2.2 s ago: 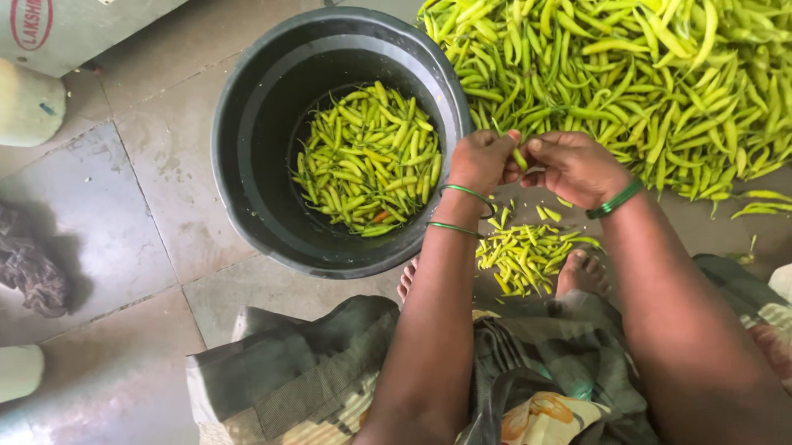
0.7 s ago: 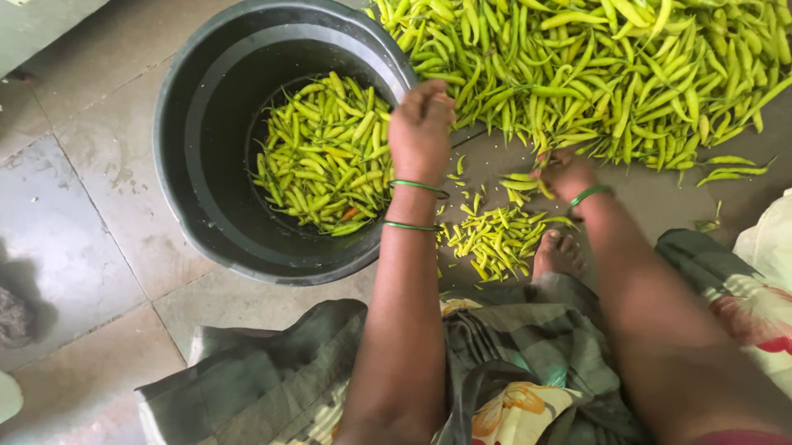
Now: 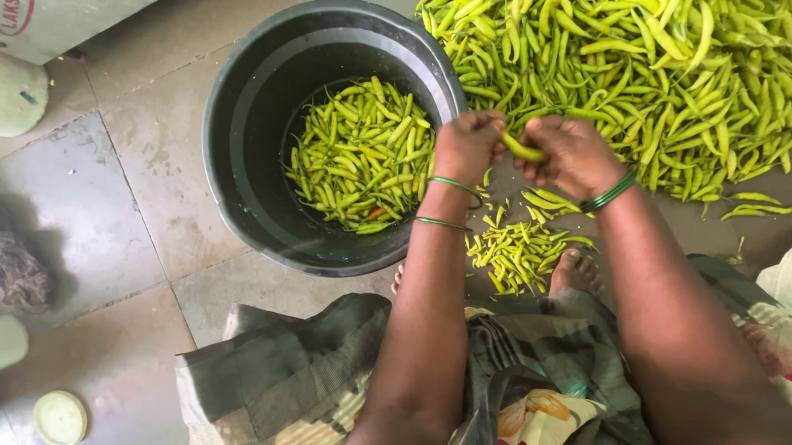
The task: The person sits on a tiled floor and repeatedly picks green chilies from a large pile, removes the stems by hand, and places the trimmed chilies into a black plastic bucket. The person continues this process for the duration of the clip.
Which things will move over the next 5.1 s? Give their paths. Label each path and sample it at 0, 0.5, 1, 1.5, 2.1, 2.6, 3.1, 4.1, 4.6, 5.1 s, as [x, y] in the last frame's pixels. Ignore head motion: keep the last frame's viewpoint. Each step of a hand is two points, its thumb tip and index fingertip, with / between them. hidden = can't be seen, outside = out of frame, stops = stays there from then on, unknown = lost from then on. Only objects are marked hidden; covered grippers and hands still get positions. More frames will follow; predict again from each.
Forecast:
green chili: [522, 148] [500, 128] [406, 90] hidden hidden hidden hidden hidden hidden hidden
green chili: hidden hidden hidden [554, 190] [544, 140] [516, 143] hidden hidden hidden hidden
green chili: [540, 201] [540, 201] [540, 201] [540, 201] [540, 201] [540, 201] [540, 201] [533, 179] [535, 147] [439, 73]
left hand: [500, 123]/[501, 117] [482, 108]/[481, 102] [395, 94]/[389, 77] [458, 93]/[460, 78] [514, 133]/[489, 130] [498, 119]/[496, 129] [540, 121]/[535, 108] [517, 168]/[507, 155] [519, 158]/[522, 150] [410, 84]/[413, 73]
right hand: [530, 131]/[518, 143] [515, 141]/[515, 147] [531, 174]/[519, 158] [573, 213]/[584, 207] [580, 163]/[562, 168] [540, 158]/[525, 163] [536, 129]/[536, 134] [554, 174]/[546, 176] [542, 145]/[551, 144] [546, 195]/[551, 190]

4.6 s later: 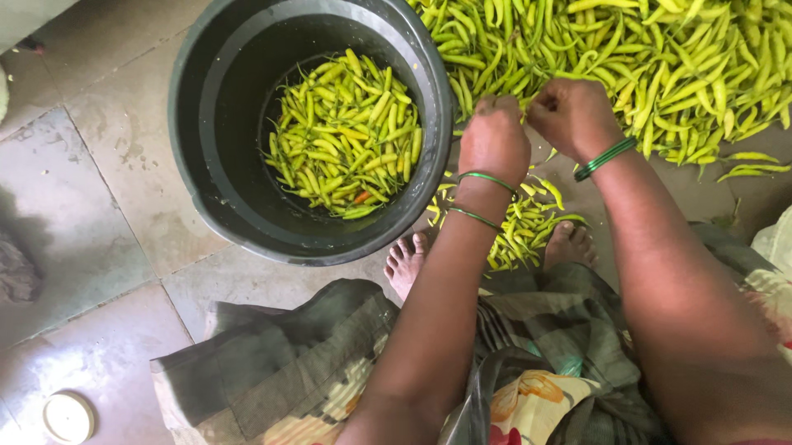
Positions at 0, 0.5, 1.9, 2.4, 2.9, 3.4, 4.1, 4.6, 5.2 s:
green chili: [523, 111] [411, 30] hidden hidden hidden hidden hidden hidden hidden
green chili: [552, 192] [552, 192] [414, 63] hidden hidden hidden hidden hidden hidden
green chili: hidden hidden hidden [522, 157] [500, 101] hidden hidden hidden hidden
green chili: hidden hidden hidden hidden hidden hidden [569, 153] [531, 146] [487, 107]
left hand: [508, 124]/[510, 116] [385, 47]/[387, 34] [408, 83]/[402, 69] [505, 91]/[500, 83] [485, 75]/[489, 93] [499, 66]/[489, 75] [446, 58]/[442, 45] [514, 117]/[501, 98] [479, 91]/[467, 90]
right hand: [531, 109]/[541, 108] [537, 163]/[542, 157] [560, 132]/[552, 118] [521, 168]/[531, 160] [523, 103]/[510, 105] [519, 99]/[515, 109] [563, 192]/[559, 174] [540, 120]/[527, 119] [504, 118]/[495, 122]

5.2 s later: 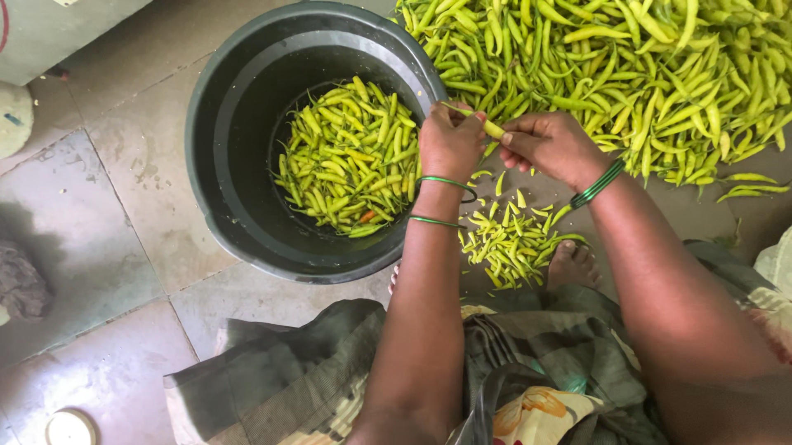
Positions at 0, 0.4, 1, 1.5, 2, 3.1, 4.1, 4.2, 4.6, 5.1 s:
green chili: hidden hidden hidden [548, 156] [519, 121] hidden hidden hidden hidden hidden
left hand: [482, 113]/[470, 111] [484, 108]/[473, 101] [396, 97]/[370, 74] [520, 126]/[517, 113] [519, 131]/[515, 116] [436, 91]/[418, 71] [492, 122]/[494, 118] [506, 124]/[506, 117] [407, 97]/[398, 74] [442, 103]/[426, 82]
right hand: [506, 137]/[498, 141] [511, 130]/[508, 142] [544, 181]/[551, 164] [551, 172]/[546, 158] [543, 113]/[539, 113] [526, 178]/[520, 166] [516, 139]/[515, 147] [521, 134]/[523, 144] [505, 165]/[510, 140] [555, 164]/[559, 155]

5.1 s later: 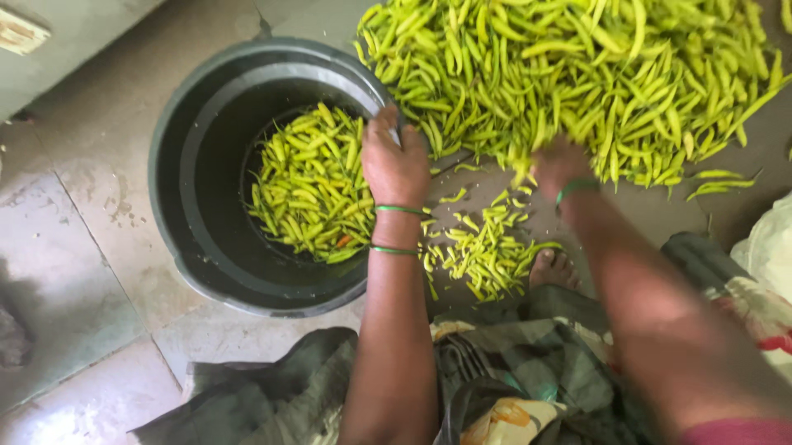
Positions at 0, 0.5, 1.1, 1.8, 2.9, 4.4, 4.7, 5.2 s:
green chili: [522, 168] [512, 153] [514, 197] [387, 152] hidden hidden hidden hidden
green chili: hidden hidden hidden hidden [495, 158] [347, 214] stops
left hand: [408, 125]/[390, 105] [460, 134]/[456, 123] [495, 181]/[483, 173] [393, 155]/[387, 133] [474, 163]/[477, 162] [465, 202]/[462, 186] [472, 211]/[461, 197] [479, 211]/[464, 200]
right hand: [531, 170]/[534, 160] [530, 160]/[519, 161] [534, 212]/[522, 216] [542, 210]/[532, 184] [522, 161]/[510, 148] [523, 208]/[529, 204] [525, 200]/[526, 200] [509, 222]/[511, 204]

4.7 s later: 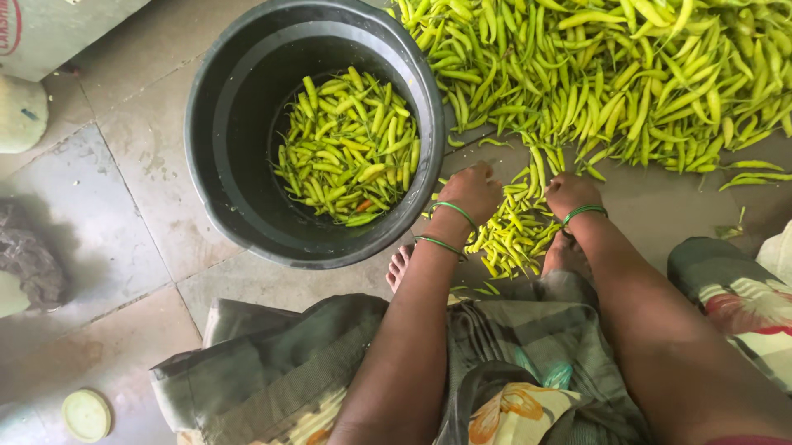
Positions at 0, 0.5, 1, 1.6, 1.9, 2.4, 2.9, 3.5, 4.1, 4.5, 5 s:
green chili: hidden hidden hidden [508, 170] [504, 164] [449, 105] hidden hidden hidden hidden hidden
green chili: hidden hidden hidden hidden hidden [543, 169] [540, 174] [507, 158] hidden hidden hidden
green chili: hidden hidden hidden hidden hidden hidden hidden [547, 200] [547, 200] [547, 200] [524, 173]
left hand: [497, 184]/[487, 170] [504, 185]/[490, 173] [502, 188]/[489, 179] [499, 181]/[491, 162] [497, 175]/[495, 177] [443, 127]/[436, 124] [493, 126]/[485, 112] [493, 131]/[467, 116] [509, 126]/[485, 100] [419, 109]/[355, 63] [509, 173]/[502, 161]
right hand: [551, 184]/[552, 184] [532, 203]/[536, 185] [541, 201]/[533, 188] [519, 155]/[517, 154] [511, 150]/[515, 151] [551, 147]/[558, 151] [550, 195]/[551, 180] [518, 160]/[501, 159] [505, 136]/[509, 148] [542, 182]/[556, 181] [530, 180]/[532, 173]

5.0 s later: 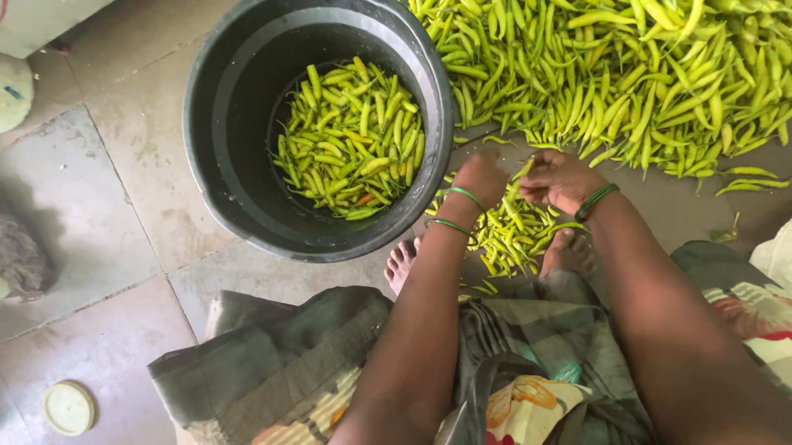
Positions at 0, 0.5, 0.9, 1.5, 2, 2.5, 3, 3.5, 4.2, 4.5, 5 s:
green chili: [523, 169] [509, 153] [422, 101] hidden hidden hidden hidden hidden hidden hidden hidden
green chili: hidden hidden hidden [523, 146] [505, 129] [327, 73] hidden hidden hidden hidden hidden
green chili: hidden hidden hidden hidden hidden [568, 187] [529, 180] [520, 149] hidden hidden hidden
left hand: [508, 169]/[502, 158] [500, 157]/[494, 161] [427, 108]/[396, 77] [504, 131]/[492, 120] [498, 118]/[497, 121] [404, 91]/[332, 67] [499, 123]/[492, 108] [510, 150]/[507, 149] [449, 103]/[433, 81] [499, 126]/[498, 120] [505, 150]/[503, 152]
right hand: [529, 177]/[531, 170] [520, 139]/[527, 132] [555, 191]/[551, 174] [542, 158]/[538, 155] [518, 133]/[518, 133] [573, 166]/[583, 163] [549, 182]/[548, 181] [535, 143]/[531, 141] [539, 191]/[533, 178] [527, 177]/[524, 166] [533, 132]/[528, 136]

